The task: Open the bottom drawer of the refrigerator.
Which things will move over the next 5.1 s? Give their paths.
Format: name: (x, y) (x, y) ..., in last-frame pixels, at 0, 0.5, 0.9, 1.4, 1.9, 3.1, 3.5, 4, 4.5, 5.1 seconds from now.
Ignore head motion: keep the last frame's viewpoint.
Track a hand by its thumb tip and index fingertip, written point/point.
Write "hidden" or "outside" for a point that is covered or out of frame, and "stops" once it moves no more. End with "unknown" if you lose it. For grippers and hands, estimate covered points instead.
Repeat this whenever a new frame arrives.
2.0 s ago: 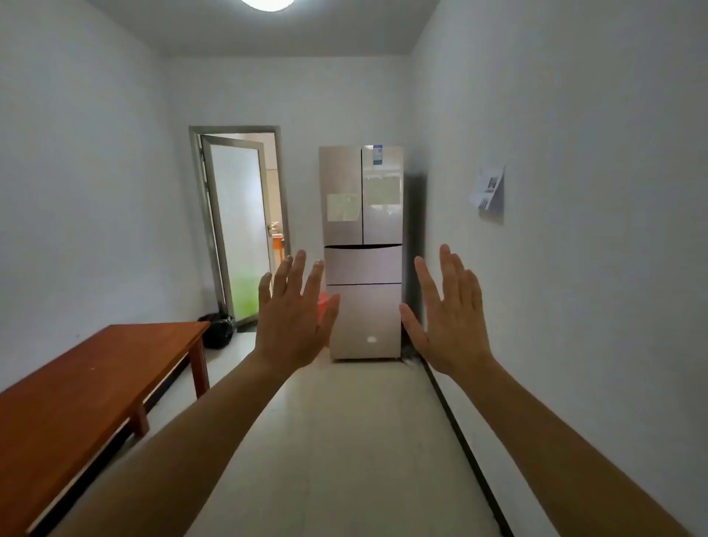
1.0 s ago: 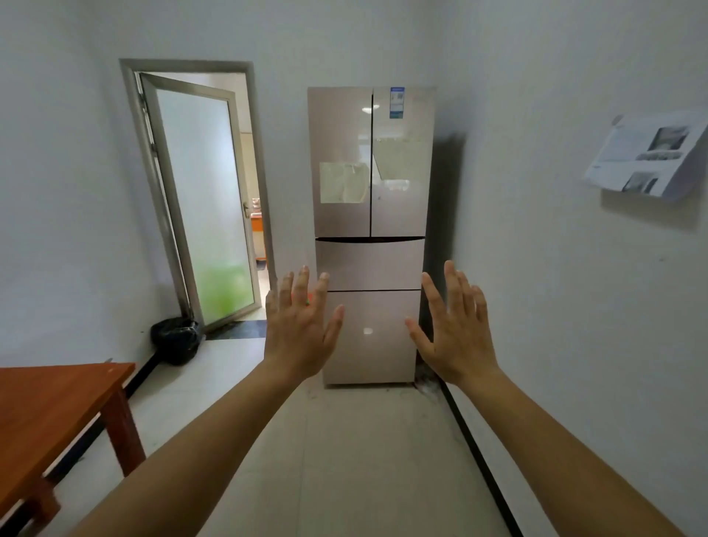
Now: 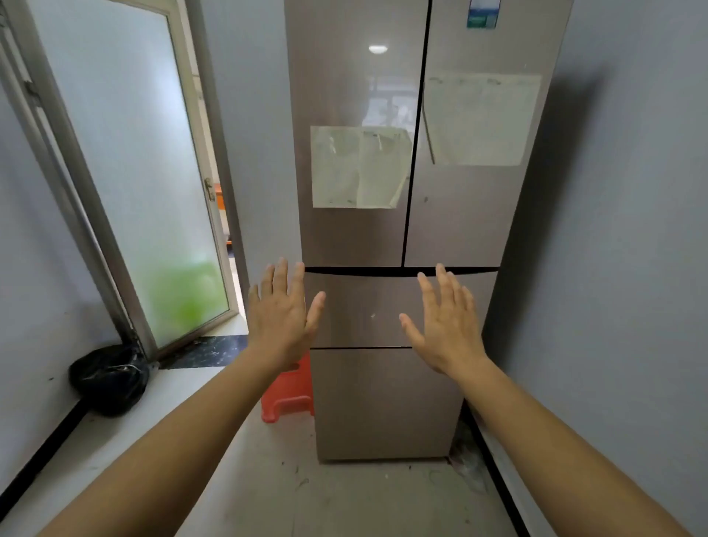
narrow middle refrigerator door: (393, 311) (393, 311) (393, 311) (402, 314) (421, 320) (528, 387) (573, 402) (554, 386) (542, 361) (542, 361)
left hand: (319, 292)/(298, 264) (338, 271)/(319, 256) (320, 274)/(304, 268) (313, 271)/(309, 280) (325, 302)/(314, 297) (554, 372)/(546, 346) (563, 368)/(589, 340) (503, 329)/(503, 307) (379, 306)/(363, 300) (371, 285)/(375, 289)
right hand: (404, 311)/(425, 270) (384, 276)/(395, 257) (355, 289)/(362, 268) (343, 292)/(359, 277) (365, 303)/(374, 296) (648, 399)/(649, 400) (673, 424)/(672, 374) (579, 379)/(607, 359) (425, 328)/(440, 313) (397, 298)/(399, 290)

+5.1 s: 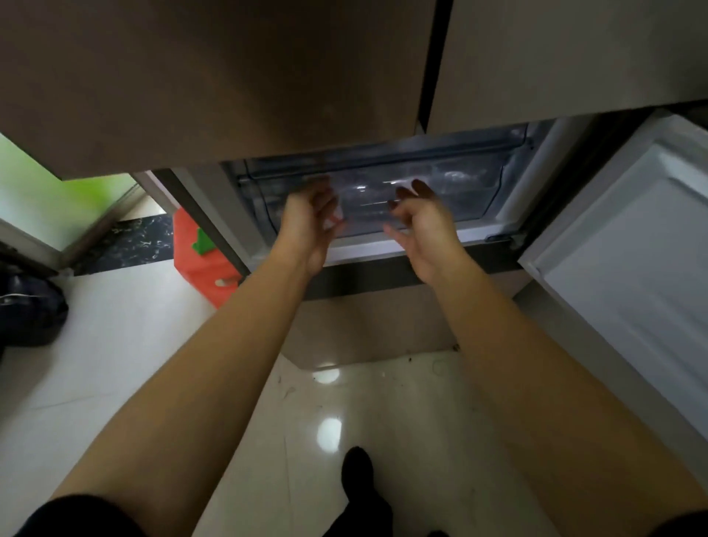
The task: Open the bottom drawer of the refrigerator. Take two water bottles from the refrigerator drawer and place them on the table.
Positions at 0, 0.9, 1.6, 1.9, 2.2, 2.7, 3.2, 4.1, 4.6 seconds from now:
clear plastic refrigerator drawer: (376, 199) (385, 218) (407, 273) (412, 280) (419, 271) stops
clear water bottle with white cap: hidden (363, 289) (363, 289) (363, 289) (363, 289) (355, 280) (347, 241) hidden hidden
clear water bottle with white cap: hidden (457, 245) (457, 245) (457, 245) (457, 245) (443, 241) (451, 231) hidden hidden
left hand: (328, 182)/(339, 186) (329, 207)/(337, 213) (341, 305)/(352, 309) (333, 296)/(318, 352) (339, 235)/(300, 250) (349, 261)/(287, 255) (371, 232)/(276, 210) unknown
right hand: (397, 208)/(402, 184) (416, 190)/(410, 197) (447, 289)/(435, 297) (452, 290)/(449, 324) (447, 269)/(474, 302) (411, 257)/(432, 213) (420, 243)/(453, 211) unknown

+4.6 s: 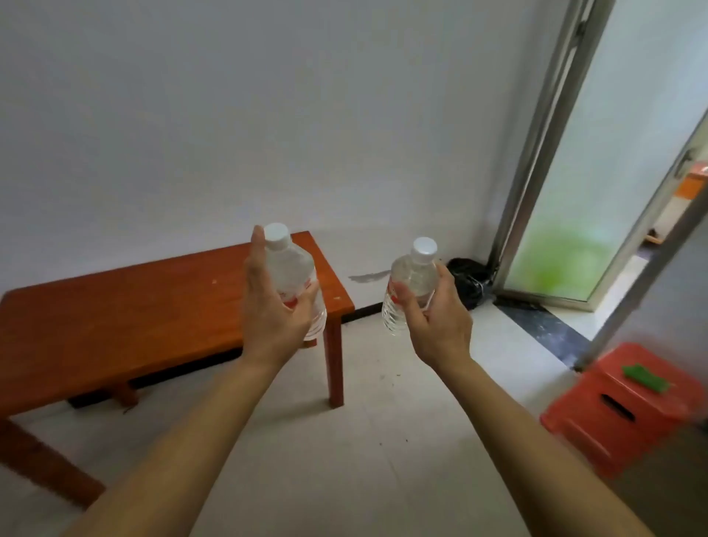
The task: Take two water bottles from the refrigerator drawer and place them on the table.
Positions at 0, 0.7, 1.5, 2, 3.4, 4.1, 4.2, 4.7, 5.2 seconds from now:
clear water bottle with white cap: (294, 282) (92, 243) (68, 227) (81, 241) hidden hidden hidden hidden hidden
clear water bottle with white cap: (409, 288) (180, 243) (125, 231) (121, 244) hidden hidden hidden hidden hidden
left hand: (315, 284)/(256, 224) (114, 244)/(55, 209) (82, 229)/(63, 213) (89, 245)/(82, 234) (232, 181)/(233, 150) (575, 319)/(606, 289) (645, 335)/(677, 300) outside outside
right hand: (399, 281)/(425, 261) (168, 233)/(192, 222) (110, 221)/(133, 213) (106, 237)/(126, 231) (273, 213)/(300, 185) (649, 393)/outside outside outside outside

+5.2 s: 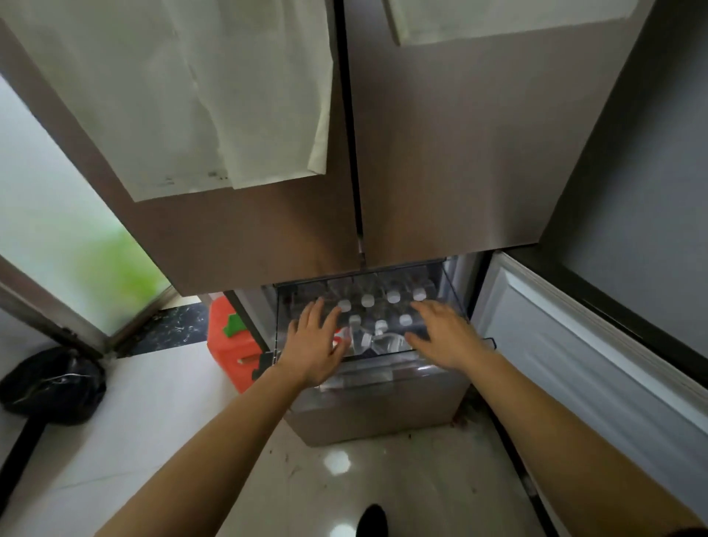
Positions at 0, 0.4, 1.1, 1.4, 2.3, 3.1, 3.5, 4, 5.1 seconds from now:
clear water bottle with white cap: (337, 340) (340, 338) (345, 320) (321, 318) hidden hidden hidden hidden hidden
clear water bottle with white cap: (398, 344) (401, 345) (395, 320) (384, 317) outside hidden hidden hidden hidden
left hand: (348, 334)/(336, 303) (351, 347)/(347, 315) (347, 336)/(336, 312) (337, 335)/(312, 308) unknown
right hand: (406, 332)/(414, 299) (400, 349)/(396, 324) (397, 341)/(391, 305) (380, 342)/(380, 296) outside unknown

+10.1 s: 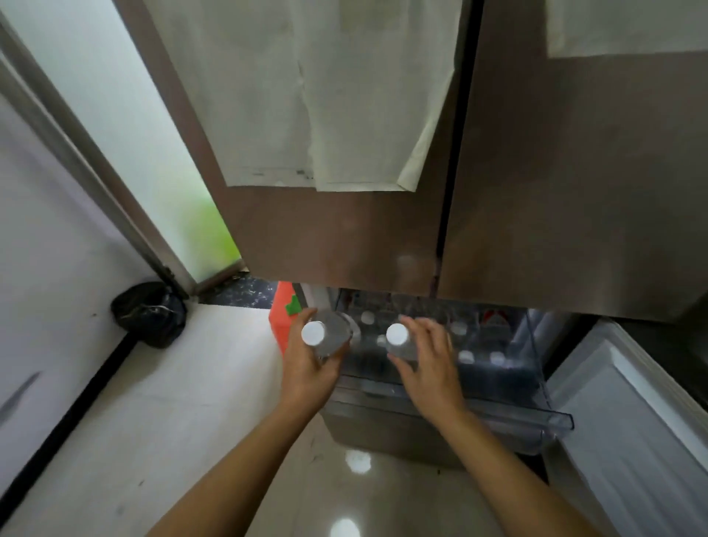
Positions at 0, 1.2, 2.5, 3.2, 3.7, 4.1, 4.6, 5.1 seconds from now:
clear water bottle with white cap: (329, 333) hidden hidden outside hidden hidden hidden hidden
clear water bottle with white cap: (405, 342) outside outside outside outside outside hidden hidden

